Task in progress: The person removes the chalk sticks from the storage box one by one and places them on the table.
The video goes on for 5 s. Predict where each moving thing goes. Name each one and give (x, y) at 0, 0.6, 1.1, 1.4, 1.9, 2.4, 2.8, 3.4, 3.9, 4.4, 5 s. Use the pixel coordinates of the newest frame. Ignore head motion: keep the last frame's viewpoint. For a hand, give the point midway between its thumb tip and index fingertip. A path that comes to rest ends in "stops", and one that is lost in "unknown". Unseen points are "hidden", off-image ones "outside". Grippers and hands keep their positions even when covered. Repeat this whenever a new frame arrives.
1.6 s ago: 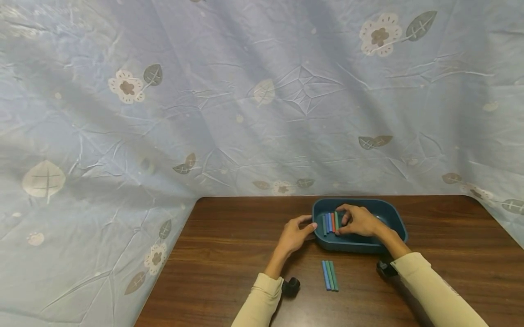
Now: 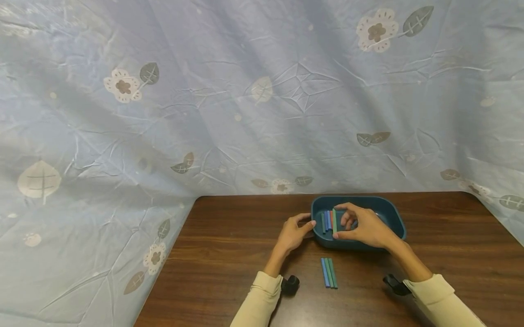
green chalk stick: (335, 223) (335, 238) (335, 256) (337, 262) (338, 269) stops
right hand: (333, 221) (333, 235) (333, 253) (334, 259) (335, 265) (334, 270) (333, 272) (332, 272) (331, 263) (331, 247) (328, 225)

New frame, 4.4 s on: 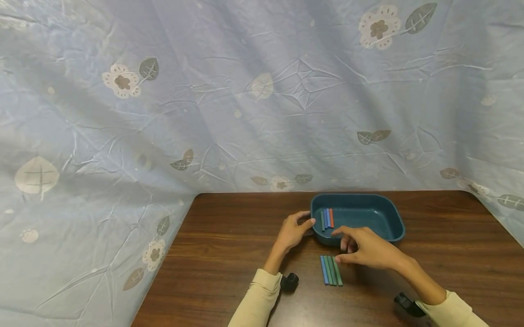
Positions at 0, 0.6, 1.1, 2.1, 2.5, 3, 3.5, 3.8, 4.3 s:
orange chalk stick: (332, 218) (332, 218) (332, 218) (332, 219) (332, 219) (332, 218) (331, 214) (331, 217) (332, 230)
right hand: (331, 245) (328, 223) (329, 216) (329, 217) (329, 217) (330, 215) (329, 213) (328, 216) (330, 228)

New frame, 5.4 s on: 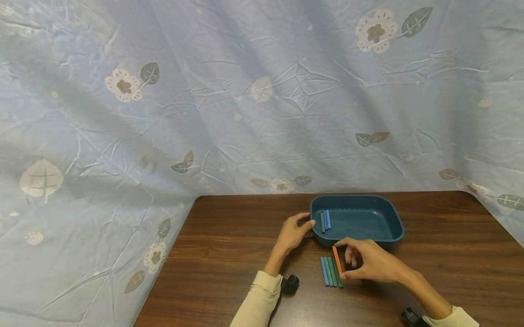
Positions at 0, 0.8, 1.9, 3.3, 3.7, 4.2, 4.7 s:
orange chalk stick: (337, 262) (341, 272) stops
right hand: (335, 259) (337, 270) (334, 266) (327, 227) (326, 219) stops

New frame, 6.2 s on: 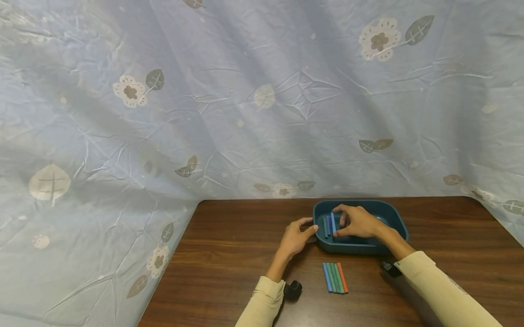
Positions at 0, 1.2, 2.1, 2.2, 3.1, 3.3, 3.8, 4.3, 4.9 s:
light blue chalk stick: (333, 223) (337, 234) (343, 262) (344, 264) (347, 276) stops
right hand: (331, 222) (335, 233) (341, 259) (341, 262) (343, 274) (343, 275) (342, 277) (340, 270) (332, 244)

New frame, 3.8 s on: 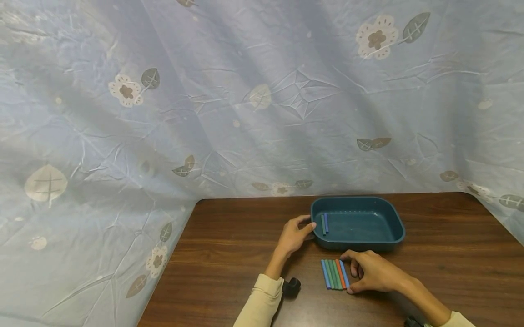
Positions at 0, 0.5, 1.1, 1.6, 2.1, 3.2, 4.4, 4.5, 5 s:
right hand: (340, 274) (338, 267) (330, 242) (329, 225) (324, 219) (324, 221) (324, 221) (324, 220) (325, 217)

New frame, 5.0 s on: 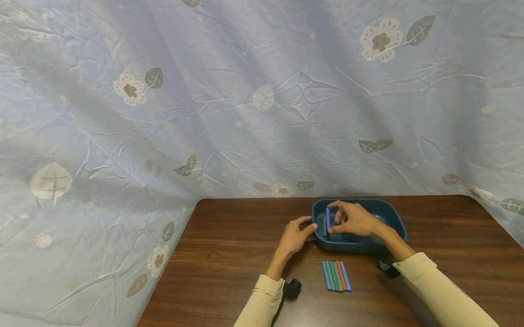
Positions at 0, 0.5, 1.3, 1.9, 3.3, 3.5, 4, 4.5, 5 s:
darker blue chalk stick: (328, 220) (330, 227) (339, 245) (345, 262) (351, 276) stops
right hand: (327, 218) (329, 225) (338, 243) (343, 258) (347, 274) (347, 274) (346, 273) (340, 257) (332, 228)

